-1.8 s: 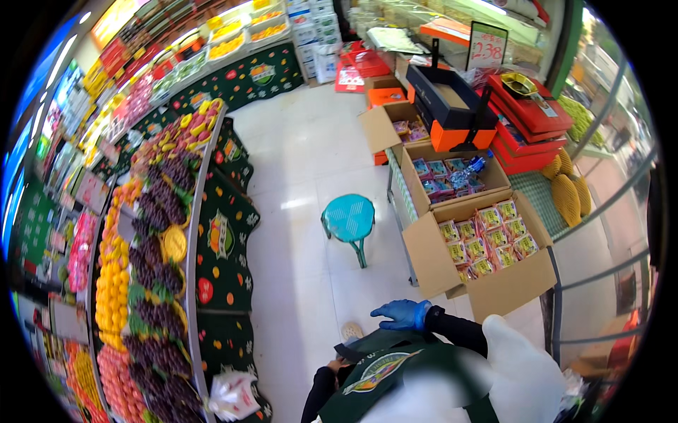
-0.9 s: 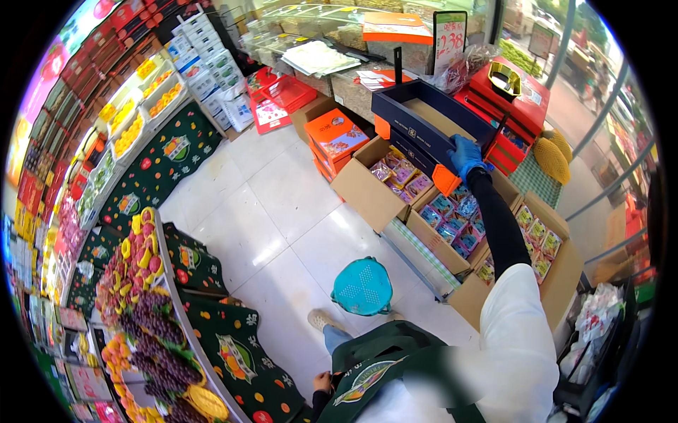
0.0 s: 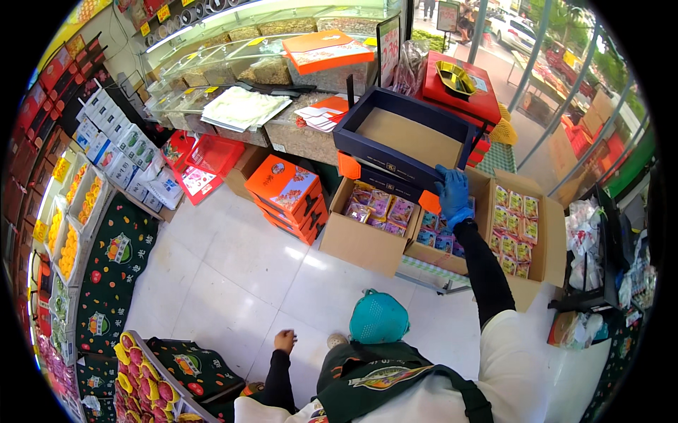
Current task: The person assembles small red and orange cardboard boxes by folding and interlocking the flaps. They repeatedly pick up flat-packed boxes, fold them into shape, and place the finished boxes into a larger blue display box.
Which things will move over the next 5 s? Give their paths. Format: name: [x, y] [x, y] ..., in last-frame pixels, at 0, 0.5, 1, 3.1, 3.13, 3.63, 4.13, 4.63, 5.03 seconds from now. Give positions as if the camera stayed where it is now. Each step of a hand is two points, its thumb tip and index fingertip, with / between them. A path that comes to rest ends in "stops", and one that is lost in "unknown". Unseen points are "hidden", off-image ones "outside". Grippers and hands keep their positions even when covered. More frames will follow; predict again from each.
stack of flat red and orange box blanks: [323, 112] [323, 112] [323, 112] [323, 112] [323, 112] [323, 112] [323, 112] [339, 114] [332, 111]
left hand: [292, 331]/[294, 332] [330, 200]/[326, 180] [352, 155]/[354, 146] [363, 148]/[360, 138] [356, 137]/[354, 131] [374, 115]/[377, 112] [380, 91]/[377, 92] [364, 100]/[364, 91] [344, 143]/[335, 117]
right hand: [438, 185]/[438, 169] [442, 186]/[441, 169] [445, 194]/[444, 177] [446, 209]/[449, 190] [446, 209]/[449, 190] stops

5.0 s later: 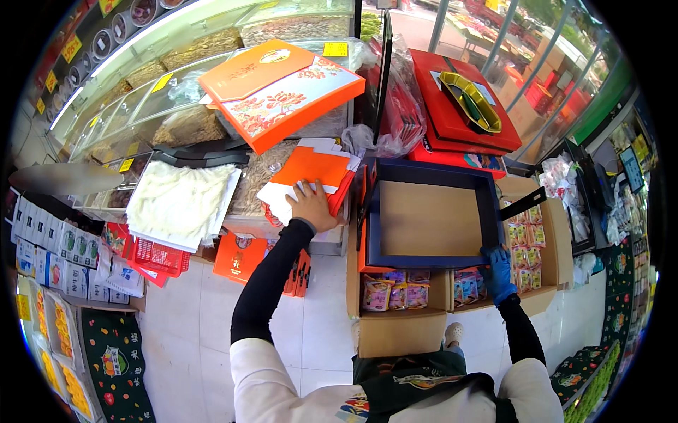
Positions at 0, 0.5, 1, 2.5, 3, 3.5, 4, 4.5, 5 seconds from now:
stack of flat red and orange box blanks: [309, 178] [283, 147] [273, 287] [507, 278] [507, 276] [531, 251] [503, 240] [505, 239] [492, 243]
small red folding box: hidden hidden hidden hidden hidden [498, 284] [464, 318] [446, 329] [445, 318]
left hand: [341, 220]/[313, 180] [282, 201]/[279, 177] [348, 362]/[334, 355] [492, 299]/[488, 280] [494, 285]/[492, 276] [485, 296]/[484, 279] [457, 343]/[453, 323] [439, 352]/[433, 336] [438, 343]/[432, 328]
right hand: [481, 267]/[483, 251] [475, 266]/[480, 243] [475, 292]/[484, 276] [515, 296]/[518, 284] [520, 287]/[518, 275] [542, 257]/[536, 249] [517, 239]/[512, 234] [514, 236]/[517, 224] [497, 234]/[508, 219]

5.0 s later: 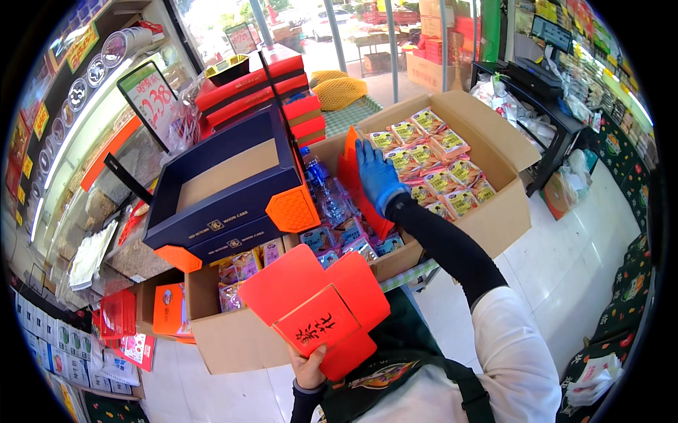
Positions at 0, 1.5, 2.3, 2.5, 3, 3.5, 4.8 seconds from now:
stack of flat red and orange box blanks: [358, 182] [371, 192] stops
small red folding box: [316, 309] [344, 300] [358, 297] [347, 294] [353, 316] [342, 299] [376, 314]
flat red box blank: hidden hidden [378, 324] [445, 263] [383, 195] [374, 203] [374, 203]
left hand: [322, 349]/[300, 327] [363, 341]/[303, 306] [371, 341]/[328, 306] [354, 330]/[324, 303] [363, 351]/[333, 308] [351, 327]/[316, 300] [362, 330]/[314, 288]
right hand: [367, 171]/[362, 142] [376, 310]/[377, 286] [418, 308]/[422, 284] [470, 231]/[471, 220] [371, 151]/[371, 150] [375, 305]/[372, 240] [397, 332]/[402, 287]

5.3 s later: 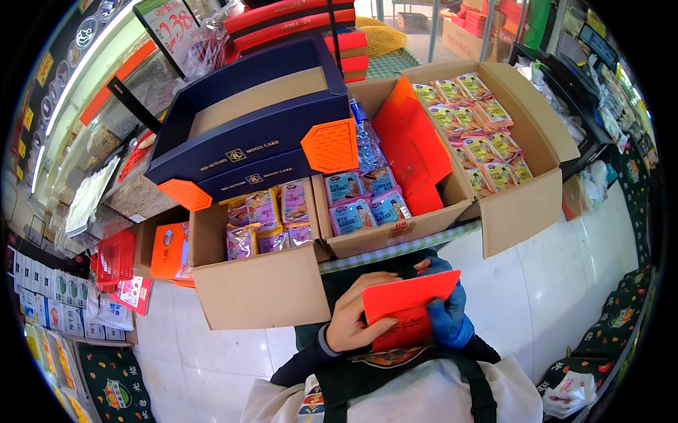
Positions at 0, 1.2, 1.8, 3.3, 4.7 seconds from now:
small red folding box: [408, 309] [405, 315] [416, 329] [414, 348] [413, 343]
left hand: [397, 321]/[397, 288] [388, 325]/[385, 273] [399, 356]/[398, 296] [388, 396]/[431, 308] [393, 386]/[431, 297]
right hand: [424, 302]/[420, 282] [437, 308]/[431, 270] [434, 323]/[438, 291] [425, 327]/[400, 302] [421, 310]/[397, 297]

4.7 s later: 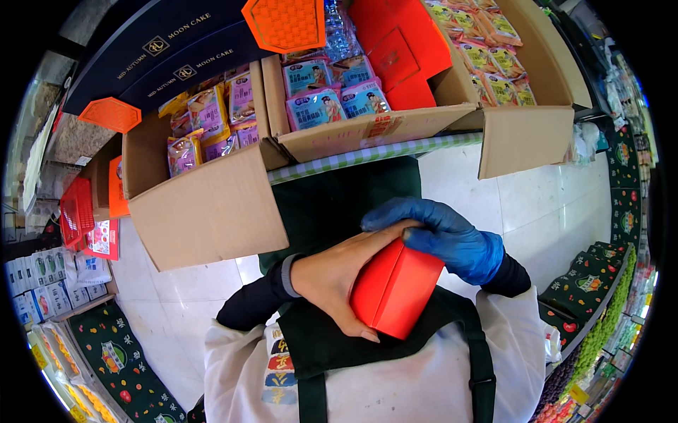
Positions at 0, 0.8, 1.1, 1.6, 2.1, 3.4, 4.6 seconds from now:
small red folding box: [397, 288] [359, 216] [344, 197] [303, 204] [304, 152] [346, 154] [408, 215]
yellow wrapped mooncake: hidden hidden [483, 39] [483, 39] [452, 21] [429, 206] [412, 250]
left hand: [371, 339]/[421, 225] [304, 234]/[366, 140] [212, 174]/[282, 116] [238, 171]/[273, 114] [209, 177]/[255, 120] [265, 212]/[286, 151] [386, 260]/[377, 197]
right hand: [410, 245]/[376, 222] [458, 216]/[447, 135] [413, 308]/[417, 173] [422, 253]/[440, 208] [433, 20]/[444, 15] [425, 203]/[394, 129] [437, 200]/[438, 174]

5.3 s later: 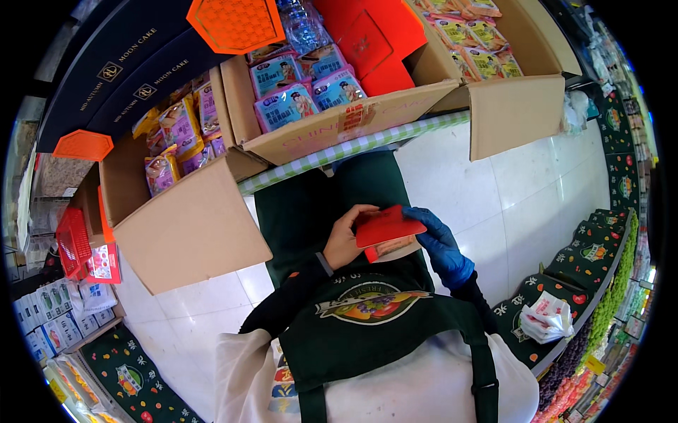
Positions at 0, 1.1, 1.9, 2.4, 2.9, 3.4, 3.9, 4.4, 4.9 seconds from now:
small red folding box: [389, 233] [384, 221] [390, 222] [376, 227] [377, 228] [379, 232] [377, 232] [382, 184] [181, 202]
yellow wrapped mooncake: [393, 246] [386, 223] hidden hidden hidden hidden hidden hidden hidden
left hand: [382, 240]/[376, 209] [375, 221]/[378, 196] [379, 247]/[388, 203] [368, 210]/[372, 193] [371, 206]/[375, 196] [373, 218]/[382, 206] [368, 239]/[381, 218] [292, 205]/[346, 154] [219, 261]/[225, 169]
right hand: [417, 236]/[405, 215] [401, 213]/[391, 196] [400, 228]/[391, 199] [390, 212]/[387, 196] [393, 207]/[387, 197] [400, 223]/[390, 212] [394, 238]/[386, 217] [383, 252]/[377, 234] [305, 240]/[68, 56]

